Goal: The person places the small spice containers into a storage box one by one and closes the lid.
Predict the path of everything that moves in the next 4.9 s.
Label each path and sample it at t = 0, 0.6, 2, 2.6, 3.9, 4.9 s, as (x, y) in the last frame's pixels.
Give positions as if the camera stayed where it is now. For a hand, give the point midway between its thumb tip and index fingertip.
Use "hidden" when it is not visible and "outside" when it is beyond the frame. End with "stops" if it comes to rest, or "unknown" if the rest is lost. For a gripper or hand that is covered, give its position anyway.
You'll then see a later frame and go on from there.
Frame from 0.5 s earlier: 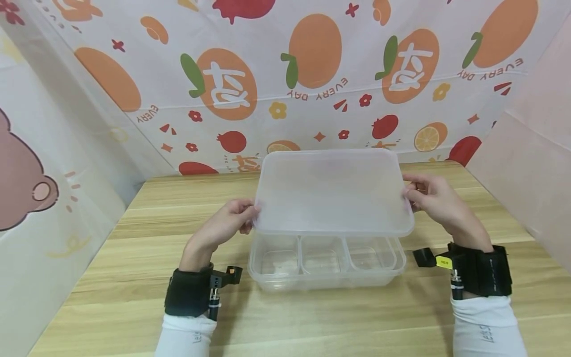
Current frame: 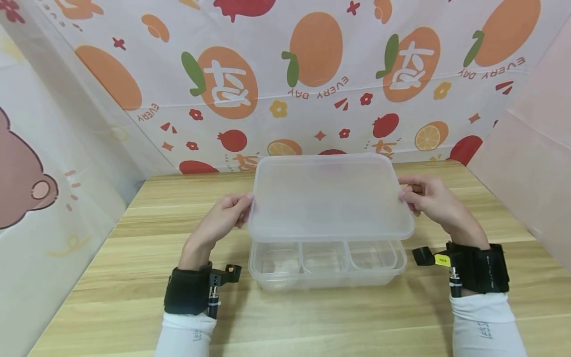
translucent plastic box lid: (328, 196) (326, 211) (325, 229) (325, 231) (325, 231) hidden
left hand: (235, 207) (235, 219) (239, 240) (239, 238) (243, 236) unknown
right hand: (384, 188) (382, 203) (378, 221) (376, 224) (377, 229) unknown

